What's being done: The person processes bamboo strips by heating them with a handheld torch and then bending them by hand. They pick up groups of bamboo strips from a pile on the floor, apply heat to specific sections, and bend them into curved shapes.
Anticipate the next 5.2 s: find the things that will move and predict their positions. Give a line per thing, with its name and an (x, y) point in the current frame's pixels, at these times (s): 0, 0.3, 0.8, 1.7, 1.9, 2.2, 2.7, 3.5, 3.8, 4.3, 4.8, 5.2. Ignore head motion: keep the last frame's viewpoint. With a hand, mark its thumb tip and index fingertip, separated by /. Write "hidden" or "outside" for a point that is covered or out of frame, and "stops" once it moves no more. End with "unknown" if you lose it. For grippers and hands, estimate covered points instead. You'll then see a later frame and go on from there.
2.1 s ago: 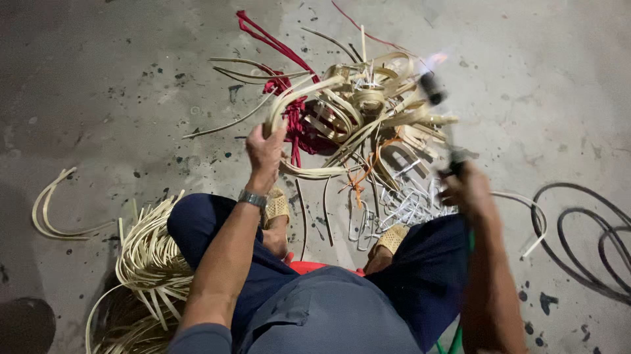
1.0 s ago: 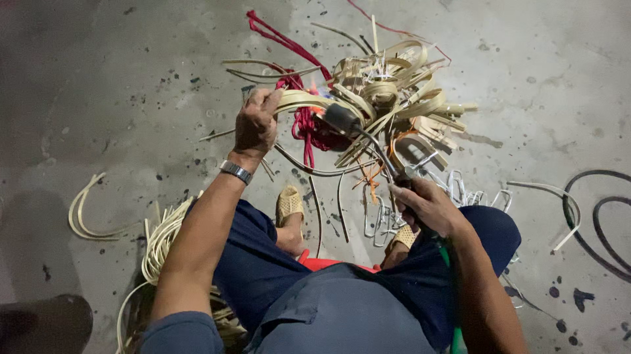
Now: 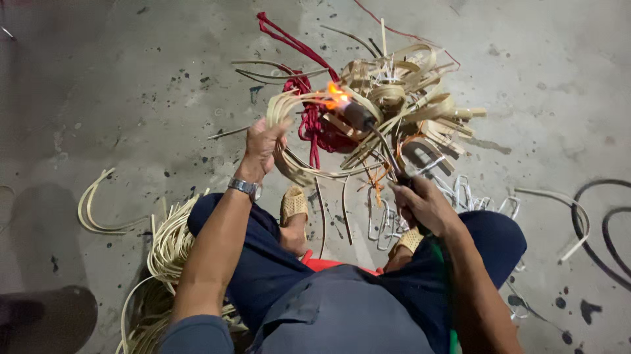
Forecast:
handheld gas torch: (386, 150) (386, 153) (392, 161) (418, 157) (420, 157) (401, 156) (409, 148) (366, 179) (370, 164) (356, 177) (374, 170) (359, 178)
bundle of curved bamboo strips: (275, 123) (294, 114) (284, 128) (284, 108) (279, 120) (283, 135) (301, 162) (279, 125) (283, 135) (286, 138) (266, 132) (253, 160)
left hand: (288, 124)/(287, 119) (294, 131)/(294, 117) (300, 136)/(299, 134) (277, 117)/(281, 110) (279, 128)/(281, 129) (291, 141)/(293, 145) (307, 159)/(313, 163) (275, 135)/(269, 123) (277, 138)/(272, 127) (275, 141)/(273, 128) (257, 138)/(247, 125) (245, 149)/(244, 148)
right hand: (394, 188)/(401, 202) (398, 195)/(405, 210) (409, 196)/(415, 206) (434, 201)/(434, 212) (437, 200)/(433, 206) (422, 201)/(419, 207) (423, 193)/(424, 203) (388, 215)/(396, 217) (382, 202)/(394, 210) (375, 206)/(388, 216) (387, 212)/(395, 221) (378, 215)/(383, 224)

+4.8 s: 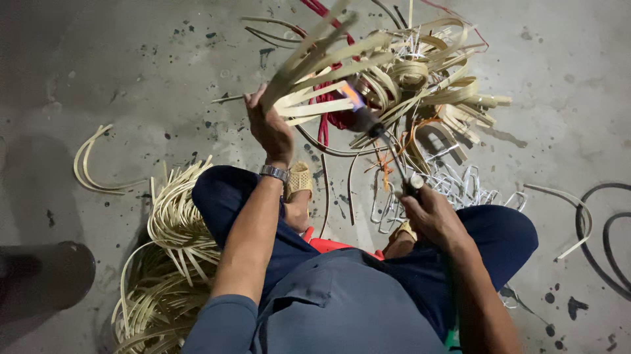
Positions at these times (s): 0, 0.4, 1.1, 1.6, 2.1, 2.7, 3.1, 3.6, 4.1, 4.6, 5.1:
handheld gas torch: (392, 152) (375, 160) (387, 140) (404, 151) (398, 176) (384, 167) (449, 142) (429, 123) (451, 118) (438, 148) (372, 166)
bundle of curved bamboo strips: (278, 100) (260, 129) (294, 138) (297, 136) (279, 123) (309, 115) (309, 150) (364, 172) (384, 195) (327, 125) (325, 119)
left hand: (268, 106)/(258, 90) (253, 117)/(252, 116) (290, 136)/(292, 135) (295, 132)/(305, 124) (276, 107)/(281, 111) (301, 121)/(299, 110) (301, 132)/(302, 132) (358, 158)/(365, 160) (349, 127)/(354, 124) (313, 87)/(320, 75) (308, 91)/(307, 74)
right hand: (401, 198)/(408, 207) (392, 201)/(396, 210) (405, 190)/(400, 191) (417, 205)/(415, 214) (423, 215)/(424, 223) (403, 208)/(405, 215) (435, 174)/(432, 182) (420, 157)/(412, 158) (432, 169)/(434, 165) (440, 195)/(439, 208) (382, 207)/(388, 223)

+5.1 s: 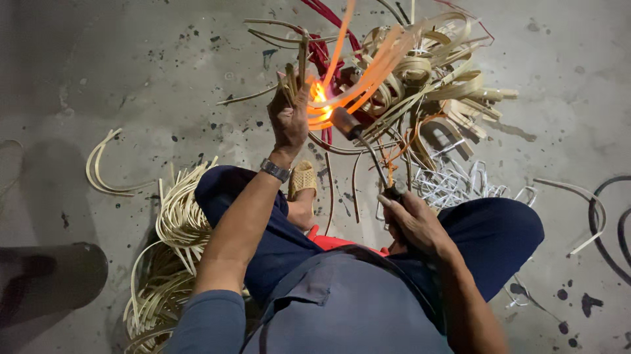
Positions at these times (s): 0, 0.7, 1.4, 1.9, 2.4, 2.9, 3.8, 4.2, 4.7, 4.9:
handheld gas torch: (374, 159) (381, 154) (389, 144) (381, 119) (385, 131) (380, 140) (374, 159) (372, 161) (379, 156) (369, 163)
bundle of curved bamboo strips: (325, 114) (319, 113) (323, 115) (329, 124) (328, 127) (326, 134) (318, 102) (317, 95) (288, 107) (278, 108)
left hand: (308, 86)/(307, 69) (303, 92)/(303, 79) (308, 96)/(311, 82) (315, 104)/(321, 87) (311, 103)/(318, 88) (313, 99)/(322, 87) (297, 76)/(298, 66) (293, 76)/(295, 61) (237, 64)/(243, 71) (231, 69)/(240, 79)
right hand: (383, 200)/(390, 217) (394, 190)/(397, 200) (398, 188)/(414, 194) (390, 157)/(405, 164) (396, 168)/(411, 176) (401, 178)/(413, 186) (382, 197)/(401, 207) (379, 199)/(396, 207) (385, 200)/(400, 213) (376, 198)/(392, 211)

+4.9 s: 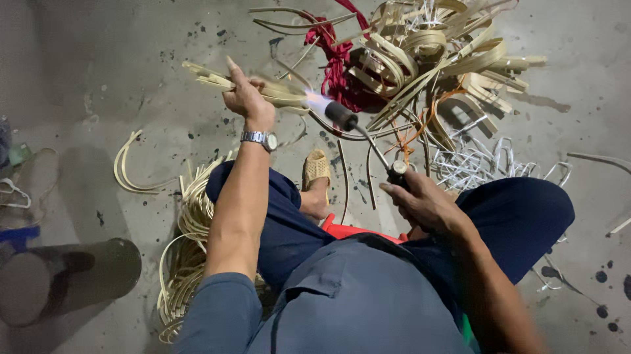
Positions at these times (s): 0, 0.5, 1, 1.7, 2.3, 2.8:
handheld gas torch: (376, 149) (375, 151) (383, 152) (422, 131) (409, 155) (409, 153)
bundle of curved bamboo strips: (281, 98) (299, 112) (329, 98) (326, 103) (338, 116) (336, 117)
left hand: (231, 63)/(241, 72) (269, 65)/(272, 65) (332, 105)/(324, 104) (349, 151)/(348, 150) (341, 181)/(349, 178) (338, 184)/(346, 180)
right hand: (384, 187)/(402, 198) (386, 185)/(400, 198) (403, 190)/(414, 200) (443, 180)/(445, 192) (428, 196)/(436, 200) (429, 192)/(435, 199)

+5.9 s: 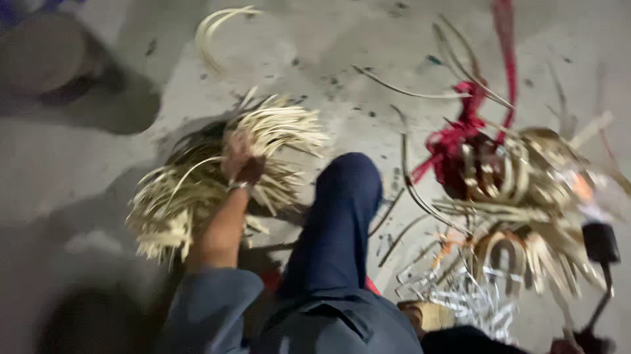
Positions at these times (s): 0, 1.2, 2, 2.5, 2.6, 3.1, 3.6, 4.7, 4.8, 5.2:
bundle of curved bamboo strips: hidden hidden (483, 155) (508, 141) (525, 146) (506, 151) (471, 61) (578, 268) (567, 261) (543, 244)
orange string: (458, 232) (458, 232) (458, 232) (491, 199) (494, 205) (508, 175) (504, 133) outside stops
left hand: (265, 161)/(252, 137) (485, 180)/(481, 178) (498, 155)/(486, 154) (493, 153)/(501, 138) (499, 158)/(511, 144) (489, 161)/(491, 152) (489, 59)/(485, 42) (625, 288)/outside (594, 285)/(609, 248) (539, 253)/(532, 253)

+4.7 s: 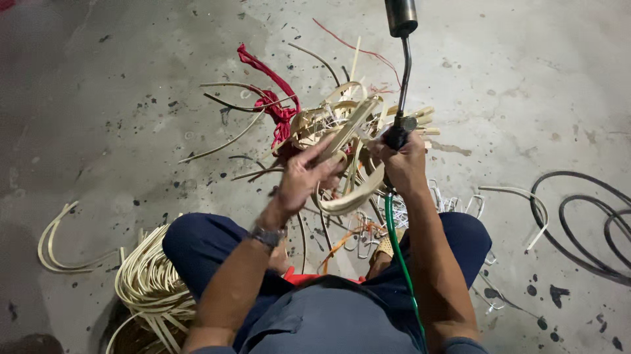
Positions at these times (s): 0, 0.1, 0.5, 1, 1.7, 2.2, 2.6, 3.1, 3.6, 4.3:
handheld gas torch: (405, 84) (410, 83) (436, 79) (484, 119) (354, 157) (354, 149) (349, 153) (339, 149) (357, 147) (350, 169)
bundle of curved bamboo strips: (325, 172) (322, 174) (328, 172) (278, 148) (260, 130) (248, 131) (241, 132) (242, 135) (240, 134) (220, 117)
left hand: (334, 164)/(332, 137) (334, 174)/(329, 148) (332, 178)/(332, 180) (290, 144)/(288, 145) (268, 131)/(268, 129) (257, 127)/(259, 129) (248, 128)/(252, 129) (251, 132)/(252, 133) (251, 133)/(252, 132) (226, 112)/(226, 119)
right hand: (374, 141)/(379, 142) (374, 139)/(381, 142) (403, 126)/(414, 127) (461, 157)/(475, 165) (373, 193)/(375, 202) (369, 186)/(374, 198) (363, 188)/(371, 199) (361, 186)/(366, 194) (368, 184)/(371, 193) (373, 206)/(376, 213)

